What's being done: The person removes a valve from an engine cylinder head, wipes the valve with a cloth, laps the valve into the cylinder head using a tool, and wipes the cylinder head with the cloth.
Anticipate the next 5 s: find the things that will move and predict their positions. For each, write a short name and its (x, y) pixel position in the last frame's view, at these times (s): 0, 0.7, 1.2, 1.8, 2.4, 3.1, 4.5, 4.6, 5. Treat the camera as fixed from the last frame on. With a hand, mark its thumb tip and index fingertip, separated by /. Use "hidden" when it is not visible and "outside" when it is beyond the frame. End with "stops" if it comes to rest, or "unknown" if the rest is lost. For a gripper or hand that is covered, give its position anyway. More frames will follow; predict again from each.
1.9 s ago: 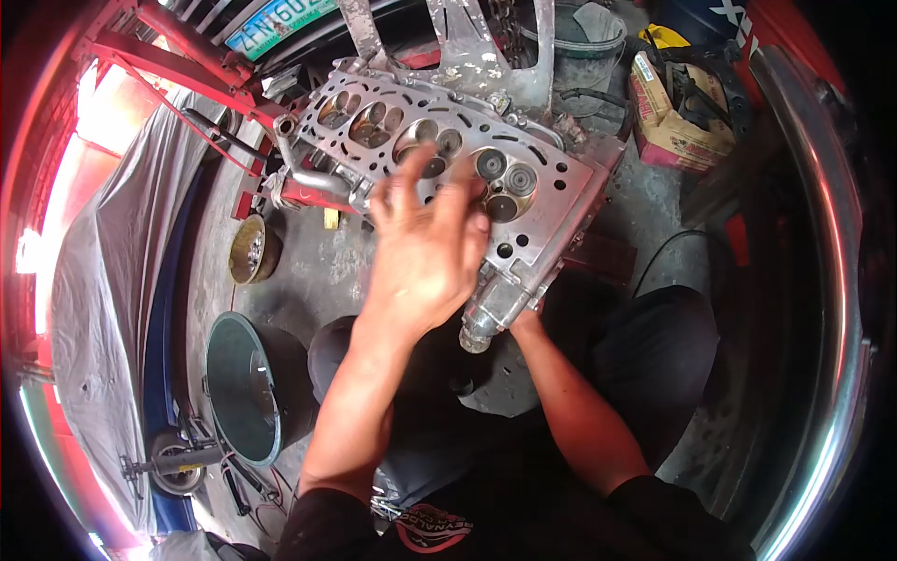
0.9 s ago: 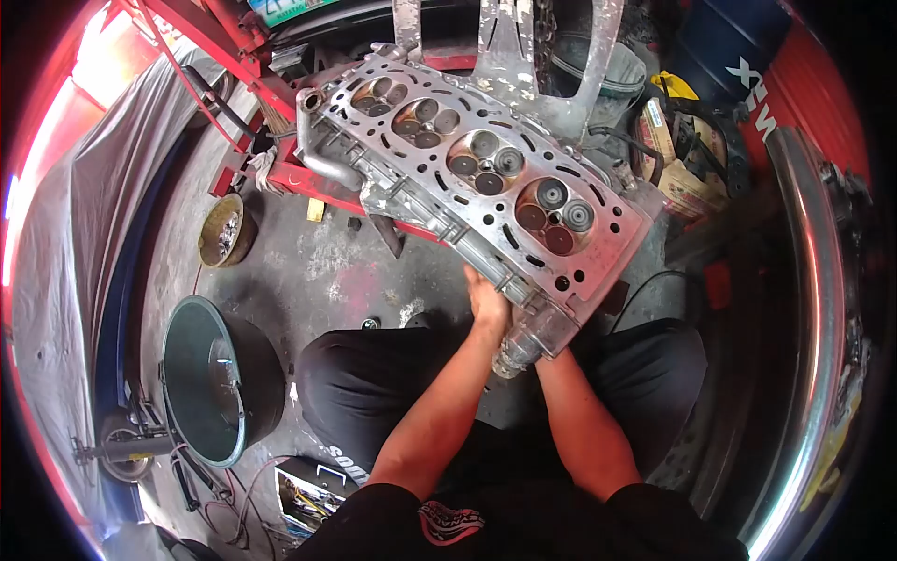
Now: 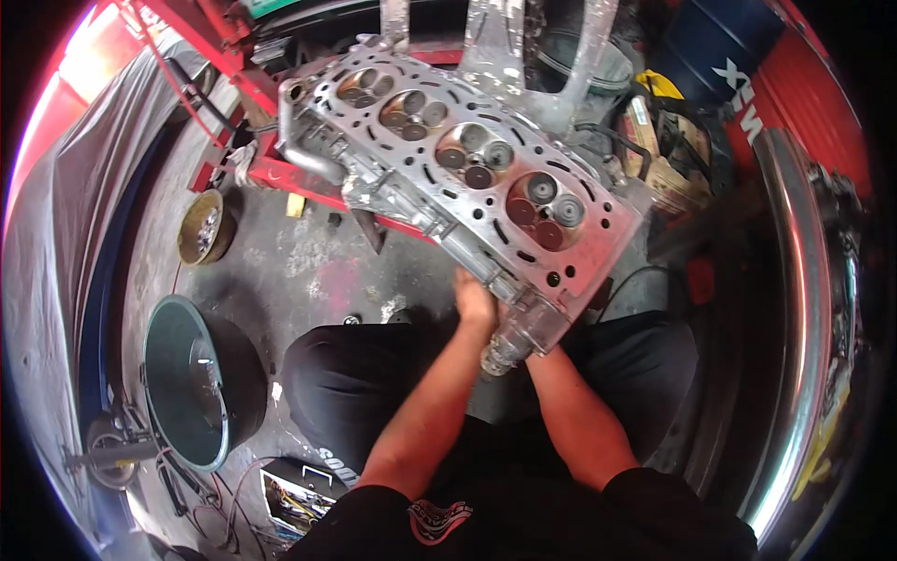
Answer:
left hand: (477, 270)/(482, 268) (480, 285)/(469, 269) (483, 271)/(477, 256) (475, 287)/(472, 279) (487, 297)/(473, 281) (499, 279)/(485, 271) (484, 288)/(469, 273) (477, 271)/(464, 260) (472, 264)/(461, 254)
right hand: (526, 273)/(508, 260) (511, 268)/(487, 257) (516, 267)/(490, 260) (516, 272)/(491, 266) (510, 283)/(490, 276) (511, 274)/(488, 268) stops

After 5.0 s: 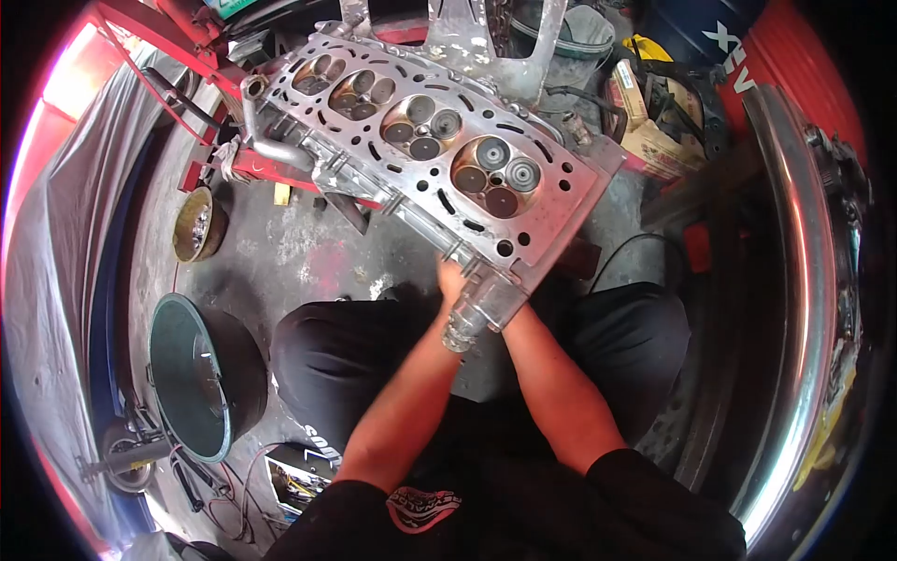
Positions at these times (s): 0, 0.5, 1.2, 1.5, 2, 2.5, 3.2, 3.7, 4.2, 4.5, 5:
round grey engine valve: (523, 174) (511, 171) (529, 178) (539, 177) (546, 171) (554, 163) (562, 161) (561, 163) (547, 164) (552, 162) (520, 171)
left hand: (449, 238)/(438, 229) (458, 243)/(443, 228) (470, 247)/(447, 234) (460, 240)/(438, 231) (476, 254)/(454, 239) (436, 240)/(431, 234) (445, 248)/(437, 236) (466, 277)/(470, 268) (481, 258)/(484, 242) (486, 252)/(487, 236) (481, 263)/(491, 247)
right hand: (489, 240)/(466, 236) (485, 241)/(463, 237) (484, 241)/(464, 239) (486, 243)/(470, 239) (487, 246)/(481, 238) (490, 247)/(486, 238) (490, 247)/(487, 237) (492, 252)/(489, 243) (562, 273)/(557, 255) (584, 226)/(594, 191) (468, 272)/(506, 182)

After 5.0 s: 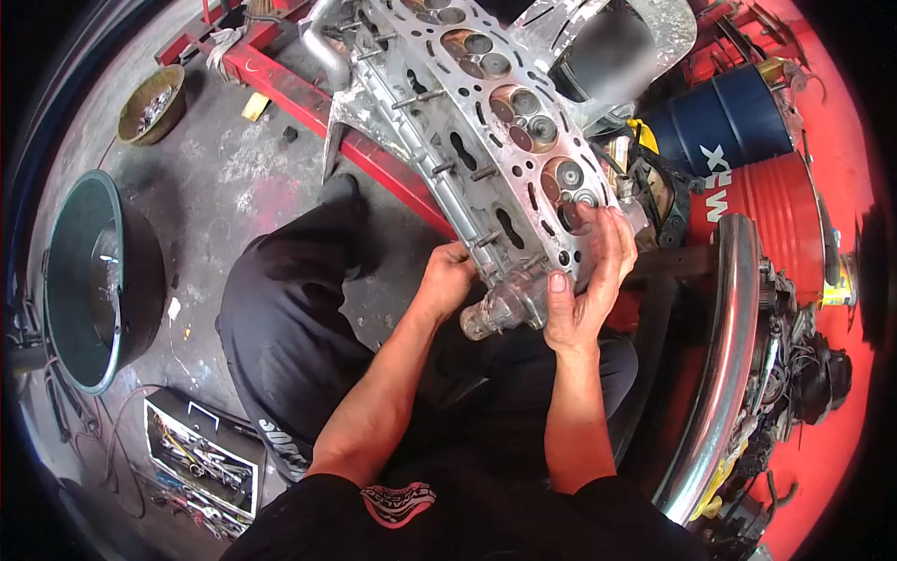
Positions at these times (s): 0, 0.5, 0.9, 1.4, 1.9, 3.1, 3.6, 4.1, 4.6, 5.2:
round grey engine valve: (584, 202) (584, 202) (562, 205) (546, 212) (564, 213) (564, 206) (563, 205) (565, 203) (558, 213) (554, 210)
left hand: (482, 260)/(496, 250) (473, 255)/(481, 253) (459, 241)/(451, 246) (450, 245)/(442, 230) (445, 226)/(424, 207) (444, 222)/(421, 206) (445, 235)/(428, 221) (438, 225)/(425, 206) (448, 247)/(430, 222) (457, 254)/(437, 227)
right hand: (550, 271)/(603, 212) (546, 269)/(612, 210) (486, 287)/(475, 276) unknown

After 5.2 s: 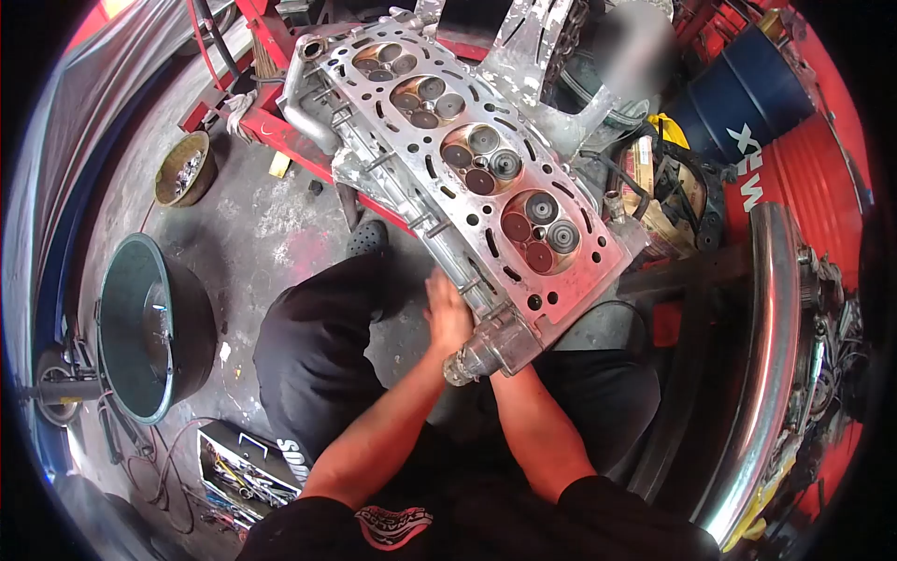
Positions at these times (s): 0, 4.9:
round grey engine valve: (562, 236) (581, 230)

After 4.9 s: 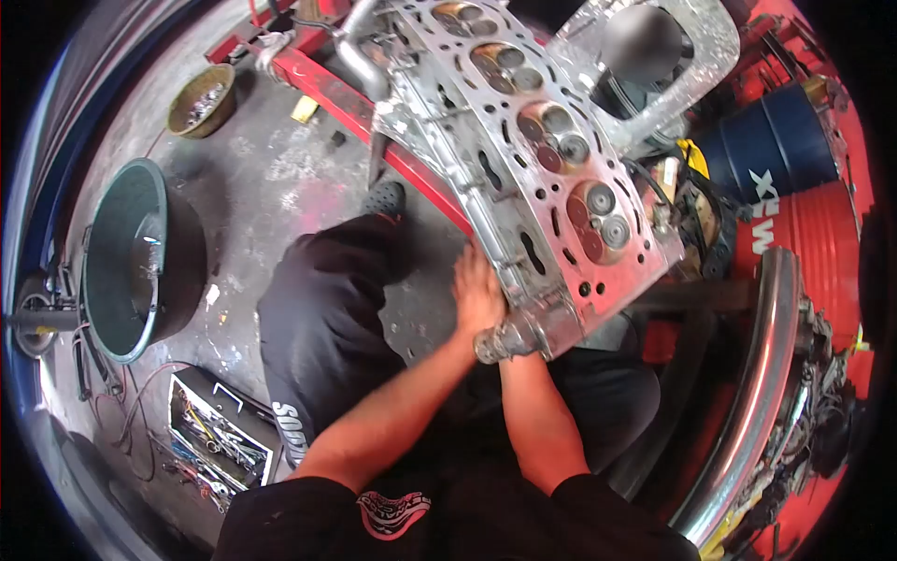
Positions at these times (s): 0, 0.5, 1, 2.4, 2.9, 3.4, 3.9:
round grey engine valve: (614, 231) (617, 233) (613, 232) (642, 222) (642, 219) (617, 218) (597, 220)
left hand: (488, 261)/(474, 234) (478, 237)/(460, 223) (494, 261)/(476, 234) (489, 247)/(466, 230) (504, 266)/(480, 244) (477, 239)/(466, 230) (476, 249)/(474, 239)

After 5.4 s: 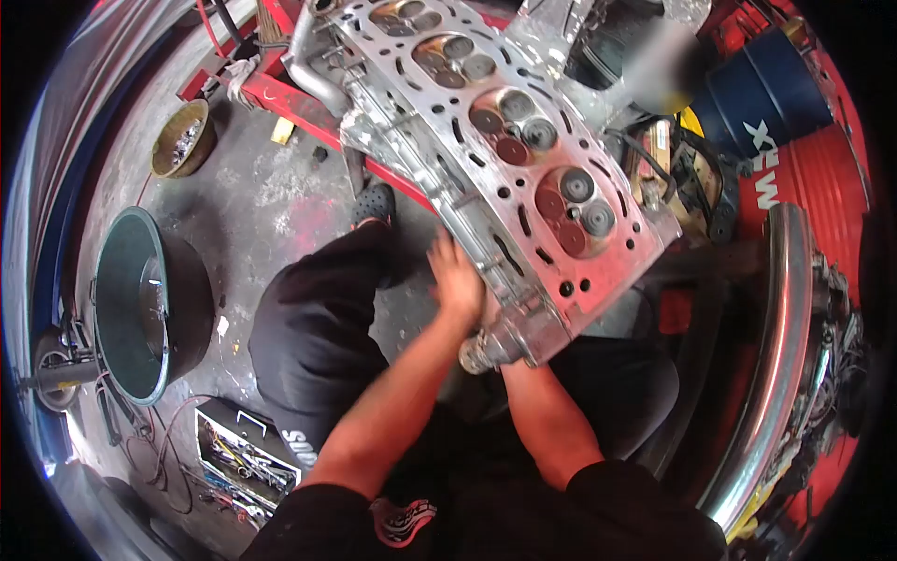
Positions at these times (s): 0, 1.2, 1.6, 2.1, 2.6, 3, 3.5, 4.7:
short black rubber lapping hose: hidden hidden hidden (478, 282) (436, 351) (482, 368) stops
left hand: (465, 250)/(446, 229) (482, 268)/(465, 245) (507, 280)/(519, 273) (475, 288)/(470, 289) (438, 294)/(413, 271) (433, 215)/(408, 174) (589, 257)/(636, 212) (622, 236)/(627, 210)
right hand: (502, 268)/(498, 246) (496, 279)/(507, 262) (501, 285)/(514, 269) (484, 302)/(499, 288) (585, 286)/(554, 248) (576, 281)/(549, 248) (580, 283)/(543, 241) (573, 279)/(550, 247)

